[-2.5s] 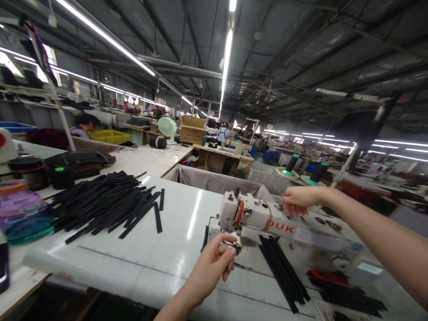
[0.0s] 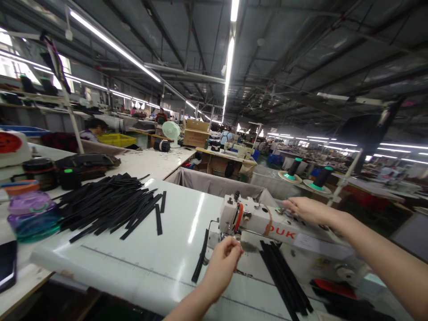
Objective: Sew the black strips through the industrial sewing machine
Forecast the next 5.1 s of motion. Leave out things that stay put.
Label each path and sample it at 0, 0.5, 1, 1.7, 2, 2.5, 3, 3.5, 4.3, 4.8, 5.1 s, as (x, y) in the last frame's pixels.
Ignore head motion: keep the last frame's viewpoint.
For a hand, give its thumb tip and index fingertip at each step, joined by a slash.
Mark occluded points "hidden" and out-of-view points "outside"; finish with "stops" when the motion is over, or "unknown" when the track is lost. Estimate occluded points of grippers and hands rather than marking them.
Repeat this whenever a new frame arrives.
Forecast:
black fabric strip: (201, 257) (201, 257) (201, 257) (201, 257) (201, 257) (203, 248) (215, 251) (215, 244) stops
pink-handled scissors: hidden hidden (302, 207) hidden hidden hidden (237, 277) (230, 289) (228, 279) (230, 275) (231, 275)
left hand: (240, 251)/(240, 255) (234, 267)/(235, 272) (235, 240)/(238, 251) (245, 290)/(245, 299) outside (198, 260)/(205, 238) (216, 249)/(219, 246) (217, 246)/(217, 248) (215, 258)/(215, 254) (218, 250)/(218, 246) (220, 260)/(218, 251)
right hand: (282, 205)/(295, 216) (294, 208)/(295, 215) (298, 207)/(302, 212) unknown

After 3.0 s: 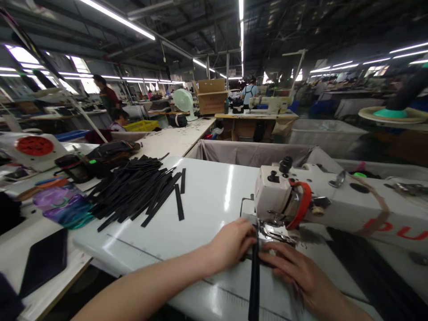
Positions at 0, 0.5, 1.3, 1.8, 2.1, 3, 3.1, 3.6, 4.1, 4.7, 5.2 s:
black fabric strip: (255, 276) (254, 259) (257, 252) (254, 244) (254, 248) (255, 249) (256, 249) (260, 253) (258, 252) (256, 249) (257, 253)
pink-handled scissors: (297, 292) (287, 305) (280, 288) (282, 282) (285, 284) (285, 283) (285, 282) (286, 285) (311, 237) (302, 241) (303, 242)
left hand: (256, 241)/(259, 235) (255, 235)/(256, 237) (255, 251)/(254, 244) (258, 240)/(258, 234) (262, 254)/(258, 240) (260, 255)/(259, 244) (260, 253)/(259, 243) (260, 252)/(259, 242) (266, 262)/(258, 242) (264, 257)/(259, 238) (265, 261)/(260, 240)
right hand: (275, 267)/(259, 255) (270, 290)/(252, 279) (283, 262)/(257, 249) (281, 259)/(261, 245) (281, 261)/(262, 248) (281, 261)/(262, 248) (282, 260)/(263, 249) (280, 260)/(261, 249) (295, 224)/(297, 240) (291, 234)/(290, 233) (288, 232)/(288, 232)

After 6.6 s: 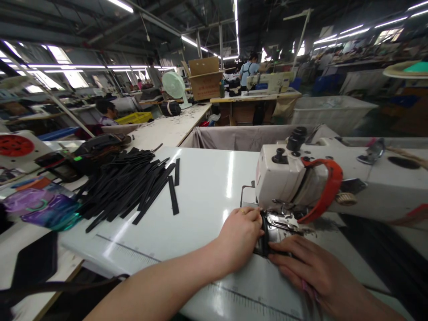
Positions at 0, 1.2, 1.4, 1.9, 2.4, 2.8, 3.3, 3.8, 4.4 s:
black fabric strip: (265, 234) (261, 215) (261, 214) (260, 205) (254, 184) (236, 188) (233, 248) (235, 262) (249, 259)
pink-handled scissors: (309, 292) (292, 266) (292, 267) (292, 268) (297, 273) (301, 283) (285, 272) (276, 274) (308, 275)
left hand: (265, 232)/(262, 226) (263, 230)/(262, 222) (263, 231)/(261, 223) (263, 230)/(263, 220) (244, 201)/(254, 199) (240, 199)/(242, 195) (226, 282)/(234, 273) (226, 308)/(233, 295) (229, 303)/(239, 296)
right hand: (286, 266)/(270, 259) (290, 246)/(270, 231) (291, 247)/(270, 232) (288, 247)/(271, 232) (297, 251)/(274, 237) (292, 252)/(274, 244) (256, 251)/(246, 234) (255, 256)/(250, 249) (285, 253)/(285, 274)

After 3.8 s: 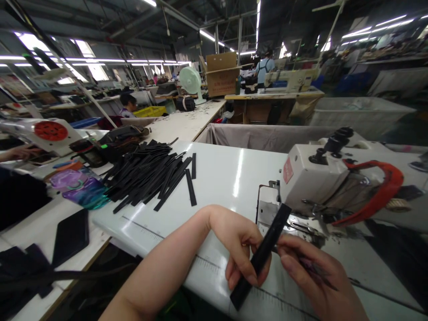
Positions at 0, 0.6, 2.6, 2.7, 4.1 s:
black fabric strip: (261, 256) (275, 255) hidden hidden hidden
black fabric strip: (191, 187) (191, 187) (180, 165) (188, 163) (318, 303)
pink-handled scissors: (314, 270) (358, 273) (345, 292) (320, 277) outside
left hand: (257, 295)/(258, 286) (260, 291)/(266, 287) (188, 171)/(191, 170) (202, 169)/(204, 164) (316, 263)/(303, 249)
right hand: (278, 253)/(271, 246) (312, 254)/(310, 275) (284, 257)/(282, 271) (280, 258)/(272, 243) (333, 309)/(320, 288)

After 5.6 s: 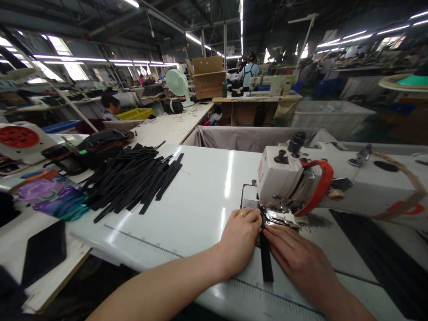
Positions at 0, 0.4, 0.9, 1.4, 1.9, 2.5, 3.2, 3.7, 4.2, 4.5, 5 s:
black fabric strip: (265, 247) (266, 245) (263, 226) (261, 214) (261, 213) (262, 213) (255, 216) (247, 269) (261, 265) (264, 267) (266, 262)
left hand: (262, 226)/(265, 220) (262, 224)/(264, 219) (261, 222)/(264, 219) (262, 223)/(265, 223) (264, 222)/(265, 219) (263, 221)/(264, 219) (252, 226)/(248, 229) (252, 253)/(247, 232) (263, 240)/(265, 228) (264, 237)/(266, 226) (265, 235)/(269, 228)
right hand: (273, 240)/(264, 231) (276, 239)/(265, 232) (277, 249)/(267, 246) (274, 232)/(266, 221) (276, 231)/(266, 220) (277, 232)/(266, 222) (274, 236)/(263, 224) (268, 244)/(254, 232) (278, 240)/(267, 228) stops

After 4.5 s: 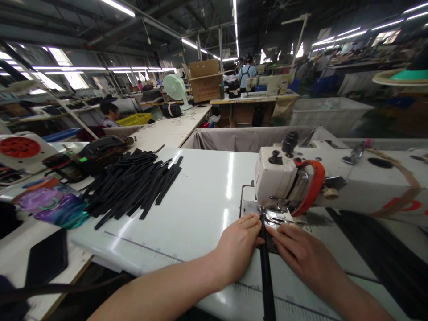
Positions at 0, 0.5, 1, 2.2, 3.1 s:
black fabric strip: (265, 269) (267, 264) (269, 262) (262, 223) (262, 217)
left hand: (264, 238)/(267, 226) (266, 236)/(269, 229) (265, 232)/(268, 229) (253, 221)/(266, 221) (261, 224)/(264, 229)
right hand: (279, 239)/(267, 228) (278, 239)/(268, 226) (277, 238)/(267, 227) (277, 242)/(268, 238) (277, 234)/(266, 227)

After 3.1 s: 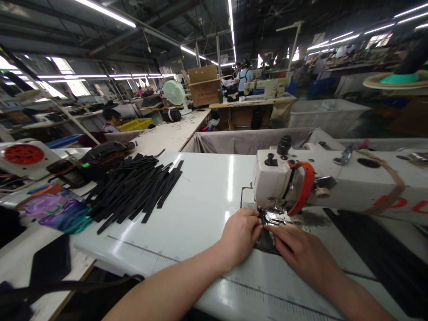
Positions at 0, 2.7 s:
black fabric strip: (261, 218) (259, 254)
right hand: (277, 236)/(266, 228) (274, 273)/(252, 259)

